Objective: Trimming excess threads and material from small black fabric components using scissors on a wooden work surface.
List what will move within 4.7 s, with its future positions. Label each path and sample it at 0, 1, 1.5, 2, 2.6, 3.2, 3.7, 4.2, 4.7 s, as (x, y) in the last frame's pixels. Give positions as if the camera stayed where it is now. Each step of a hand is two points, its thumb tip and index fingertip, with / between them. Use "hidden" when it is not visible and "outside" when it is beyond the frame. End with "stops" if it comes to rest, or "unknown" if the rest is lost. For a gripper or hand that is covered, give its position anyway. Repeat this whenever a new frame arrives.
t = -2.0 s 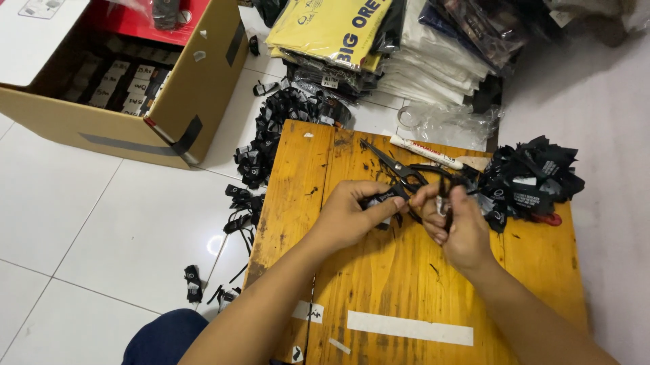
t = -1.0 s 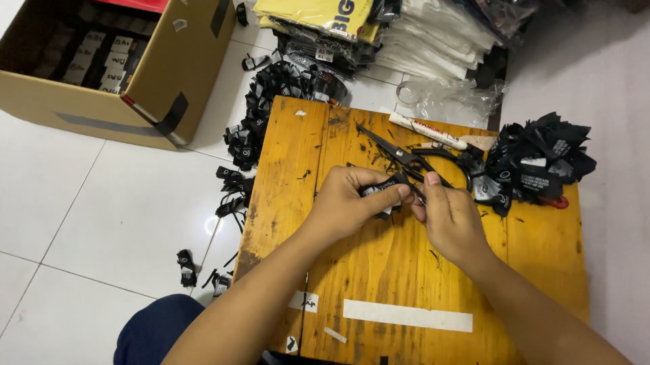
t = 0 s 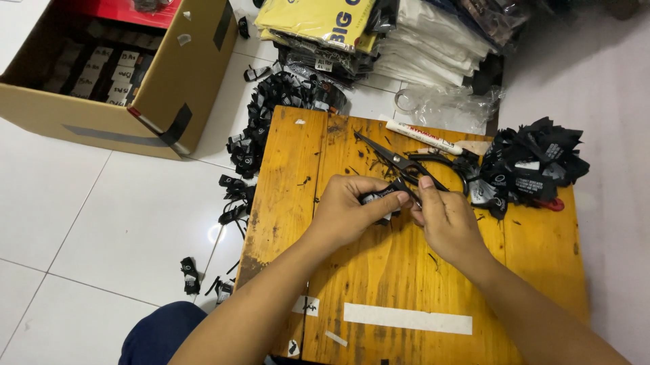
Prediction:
bundle of black fabric labels: (382, 198) (383, 201) (383, 202) (384, 204) (385, 204) (393, 197) (402, 197) (404, 197) (410, 207)
small black thread snips: (413, 198) (414, 198) (413, 199) (413, 200) (414, 199) (450, 191) (454, 194) (447, 193) (456, 188)
left hand: (407, 194)/(407, 193) (407, 198)/(408, 197) (409, 201)/(410, 199) (414, 203)/(413, 201) (414, 203)/(413, 202) (402, 175)/(403, 208) (403, 202)/(399, 151) (402, 203)/(395, 150) (407, 197)/(419, 173)
right hand: (427, 179)/(425, 234) (425, 179)/(427, 234) (425, 182)/(428, 236) (424, 184)/(425, 238) (426, 180)/(426, 236) (404, 189)/(412, 172) (410, 189)/(417, 183) (407, 190)/(417, 182) (419, 178)/(427, 177)

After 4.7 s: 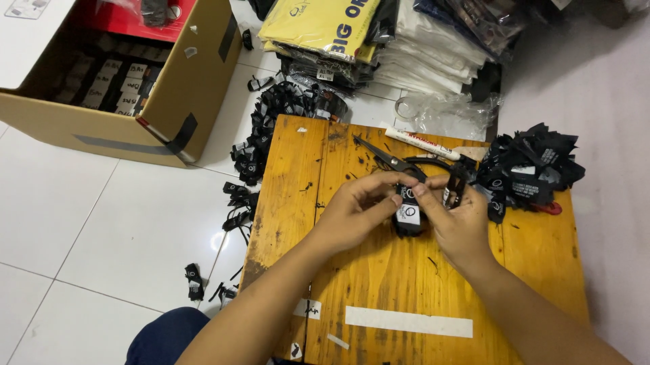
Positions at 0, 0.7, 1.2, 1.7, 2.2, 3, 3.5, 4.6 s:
bundle of black fabric labels: (408, 210) (400, 205) (394, 202) (381, 187) (380, 189) stops
small black thread snips: (453, 192) (450, 201) (454, 196) (429, 198) (416, 199) stops
left hand: (405, 200)/(416, 177) (403, 184)/(408, 181) (403, 202)/(401, 192) (394, 189)/(395, 187) (392, 185)/(389, 186) (397, 189)/(395, 181) stops
right hand: (417, 182)/(425, 182) (413, 196)/(418, 188) (411, 192)/(416, 184) (441, 178)/(408, 196) (428, 182)/(411, 220) (427, 184)/(411, 221) (427, 183)/(413, 221) (427, 182)/(416, 220)

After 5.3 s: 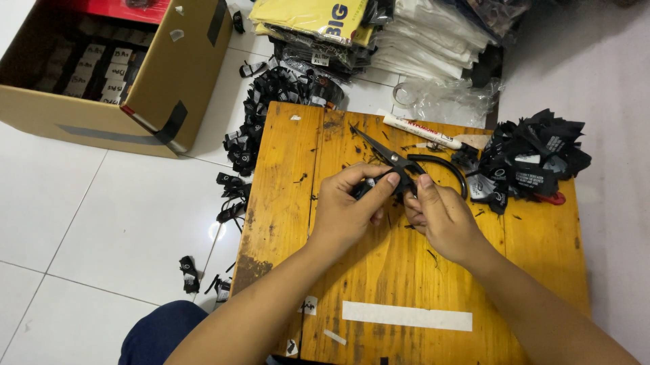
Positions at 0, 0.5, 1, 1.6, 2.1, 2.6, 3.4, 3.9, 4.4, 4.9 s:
bundle of black fabric labels: (380, 185) (380, 184) (380, 184) (382, 185) (383, 188) (384, 189) (386, 190) (385, 190) (385, 187) (391, 194)
small black thread snips: (413, 189) (413, 188) (413, 189) (413, 188) (413, 188) (415, 187) (415, 187) (416, 185) (450, 175) (454, 174)
left hand: (394, 178)/(394, 173) (395, 178)/(394, 173) (396, 177)/(395, 174) (397, 179)/(396, 176) (399, 184)/(397, 178) (400, 185)/(398, 179) (404, 186)/(403, 181) (404, 189)/(402, 182) (397, 182)/(399, 181) (403, 190)/(406, 188)
right hand: (426, 175)/(419, 219) (423, 175)/(419, 221) (426, 176)/(419, 220) (423, 174)/(421, 222) (425, 174)/(421, 222) (426, 175)/(423, 225) (425, 172)/(422, 223) (428, 171)/(423, 226) (425, 172)/(410, 162) (426, 169)/(417, 173)

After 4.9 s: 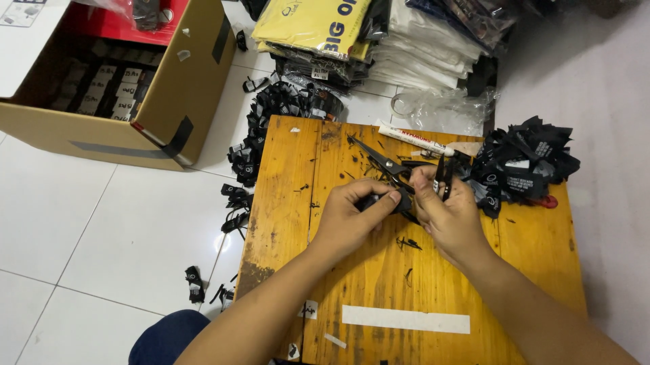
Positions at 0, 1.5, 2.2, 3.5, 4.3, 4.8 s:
bundle of black fabric labels: (384, 200) (378, 196) (380, 190) (385, 201) (390, 197) (389, 187)
small black thread snips: (443, 179) (409, 195) (429, 186) (446, 188) (435, 197) (440, 194)
left hand: (395, 196)/(398, 195) (397, 191)/(396, 184) (386, 180)/(393, 186) (377, 184)/(399, 179) (385, 193)/(400, 178) (394, 196)/(397, 196)
right hand: (417, 176)/(409, 180) (421, 175)/(411, 222) (442, 173)/(413, 192) (404, 189)/(413, 174) (405, 191)/(403, 186) (411, 196)/(405, 182)

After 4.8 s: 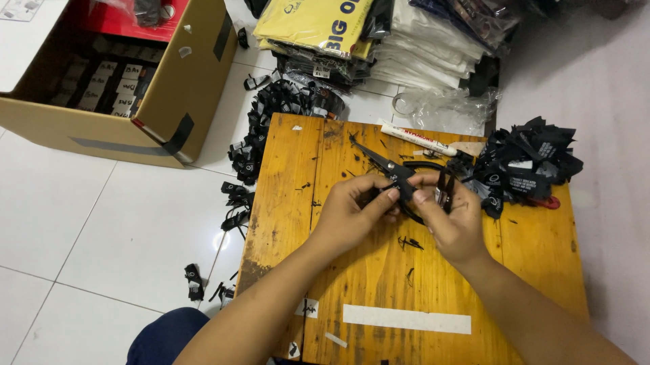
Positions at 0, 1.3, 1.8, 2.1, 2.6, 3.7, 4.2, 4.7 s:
bundle of black fabric labels: (393, 186) (376, 187) (378, 191) (380, 192) (380, 193) (384, 195) (383, 195) (377, 191)
small black thread snips: (444, 193) (417, 195) stops
left hand: (398, 195)/(401, 195) (389, 186)/(389, 182) (396, 189)/(395, 183) (397, 191)/(396, 184) (396, 190)/(397, 184) (399, 194)/(397, 185) (400, 194)/(398, 183) (394, 187)/(393, 180)
right hand: (415, 194)/(408, 181) (426, 175)/(404, 210) (422, 176)/(409, 216) (421, 175)/(412, 217) (421, 176)/(413, 217) stops

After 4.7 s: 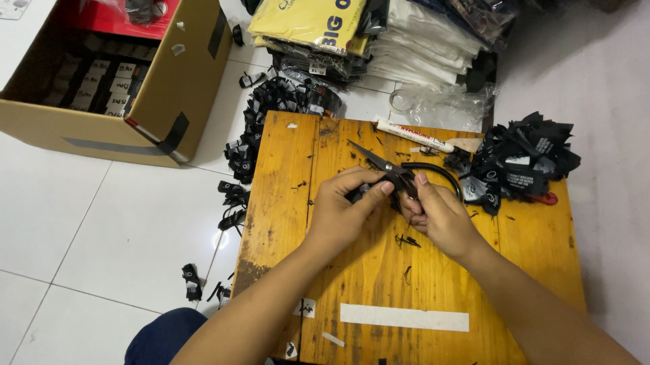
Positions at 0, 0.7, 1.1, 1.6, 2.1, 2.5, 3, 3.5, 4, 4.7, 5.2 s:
bundle of black fabric labels: (373, 190) (370, 186) (370, 187) (369, 187) (372, 188) (372, 189) (375, 194) (375, 196) (375, 196) (385, 182) (385, 177)
small black thread snips: (410, 190) (406, 188) (406, 187) (403, 189) (404, 188) (404, 189) (407, 188) (406, 189) (405, 189) (436, 177) (454, 179)
left hand: (390, 185)/(389, 178) (387, 181)/(385, 176) (387, 181)/(385, 176) (389, 185)/(380, 177) (389, 185)/(382, 180) (389, 186)/(381, 181) (399, 194)/(391, 186) (402, 197)/(396, 188) (400, 197)/(394, 187) (390, 186)/(392, 172) (383, 182)/(382, 158)
right hand: (420, 170)/(413, 214) (416, 175)/(410, 218) (417, 171)/(412, 214) (415, 173)/(408, 216) (414, 173)/(410, 217) (416, 171)/(411, 216) (415, 173)/(409, 217) (416, 173)/(407, 217) (415, 174)/(408, 219) (417, 173)/(411, 187) (415, 174)/(415, 170)

